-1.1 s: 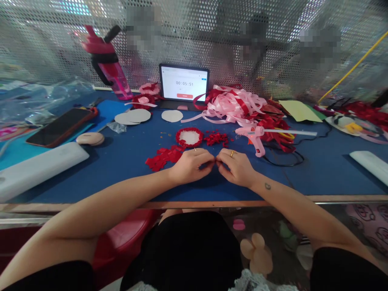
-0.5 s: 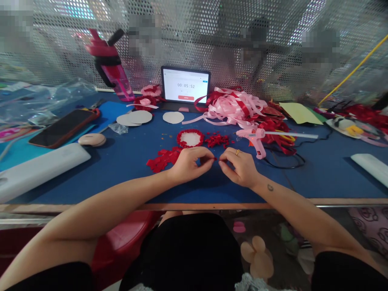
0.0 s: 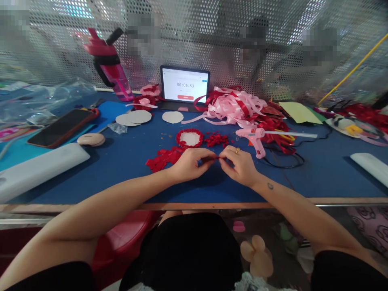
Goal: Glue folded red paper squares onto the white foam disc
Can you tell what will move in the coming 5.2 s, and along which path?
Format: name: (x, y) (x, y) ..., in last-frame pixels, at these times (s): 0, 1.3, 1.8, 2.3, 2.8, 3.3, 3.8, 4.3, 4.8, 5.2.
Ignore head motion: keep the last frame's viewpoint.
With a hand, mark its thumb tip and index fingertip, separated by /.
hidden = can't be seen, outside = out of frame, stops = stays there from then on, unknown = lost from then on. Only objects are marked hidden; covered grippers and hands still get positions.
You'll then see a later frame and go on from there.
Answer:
pink hot glue gun: (256, 137) (256, 137) (256, 137) (256, 137) (256, 137) (256, 137) (256, 137) (256, 137) (262, 139) (250, 157)
small red paper square: (218, 158) (227, 144) (230, 145) hidden hidden hidden hidden hidden hidden hidden
small red paper square: hidden hidden (180, 151) (187, 142) (215, 159) (224, 161) stops
left hand: (212, 162)/(218, 160) (177, 148)/(177, 147) (178, 150)/(177, 149) (188, 137)/(184, 142) (216, 162)/(211, 160) (214, 168)/(215, 166) (218, 179)/(218, 170) stops
right hand: (222, 160)/(220, 162) (231, 145)/(229, 144) (231, 146)/(234, 153) (226, 150)/(228, 151) (219, 161)/(218, 161) (229, 158)/(229, 160) (225, 156)/(226, 156) (262, 156)/(272, 155) (254, 149)/(253, 151) (248, 167)/(250, 171)

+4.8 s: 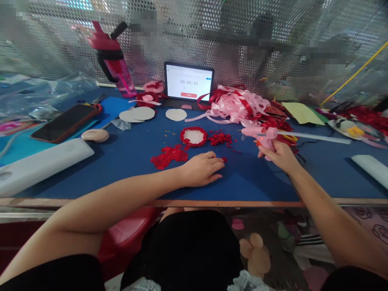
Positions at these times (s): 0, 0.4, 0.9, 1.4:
pink hot glue gun: (268, 138) (256, 156) stops
right hand: (258, 148)/(257, 150) (252, 166)/(254, 170) (253, 169)/(263, 178) (253, 169)/(260, 176)

